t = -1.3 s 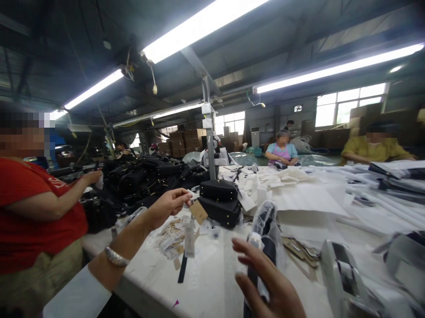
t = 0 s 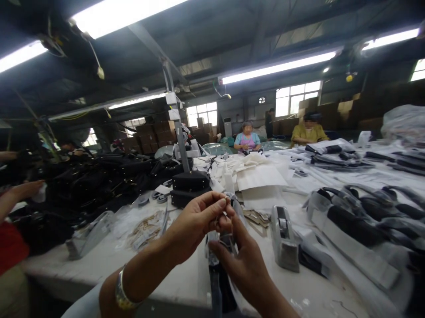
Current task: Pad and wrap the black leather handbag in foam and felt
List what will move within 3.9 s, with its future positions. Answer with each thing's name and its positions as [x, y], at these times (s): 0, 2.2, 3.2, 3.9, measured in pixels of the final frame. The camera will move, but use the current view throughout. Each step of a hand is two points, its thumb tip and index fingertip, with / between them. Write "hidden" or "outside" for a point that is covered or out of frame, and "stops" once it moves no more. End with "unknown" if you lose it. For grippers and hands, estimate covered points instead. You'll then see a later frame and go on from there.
brown paper hang tag with string: [222, 237] [208, 250] [212, 253] hidden
left hand: [227, 200]/[229, 203] [192, 248]/[196, 253] [209, 256]/[207, 243] [204, 253]/[213, 243]

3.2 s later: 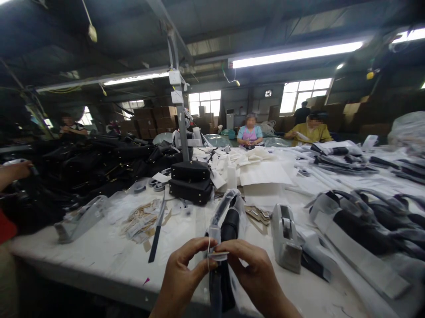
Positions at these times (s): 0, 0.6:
left hand: [215, 259]/[212, 243] [210, 256]/[221, 246]

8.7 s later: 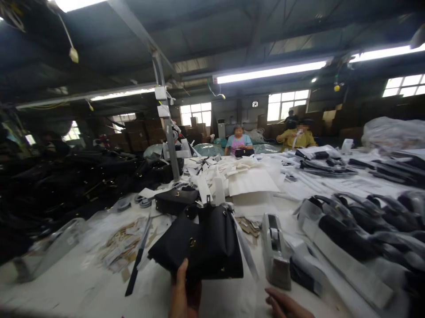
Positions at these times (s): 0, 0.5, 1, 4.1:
black leather handbag with gold clasp: [199, 246] [221, 265] [219, 265] [209, 294]
left hand: [188, 260]/[184, 255] [201, 309]/[202, 297] [194, 237]/[193, 236] [181, 274]/[183, 282]

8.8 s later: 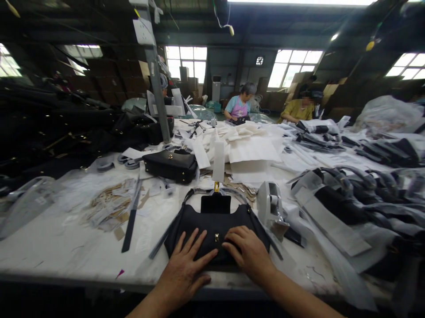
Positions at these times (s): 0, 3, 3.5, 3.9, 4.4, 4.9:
white foam sheet: hidden [214, 224] [215, 234] [214, 229] [214, 229] [217, 227]
left hand: [203, 274]/[216, 251] [203, 253]/[210, 240] [202, 257]/[211, 246] [204, 257]/[208, 245] [196, 275]/[204, 273] [209, 242]/[213, 231]
right hand: [223, 246]/[224, 241] [214, 255]/[206, 238] [212, 244]/[207, 225] [210, 241]/[208, 220] [210, 243]/[210, 221] [220, 236]/[217, 224]

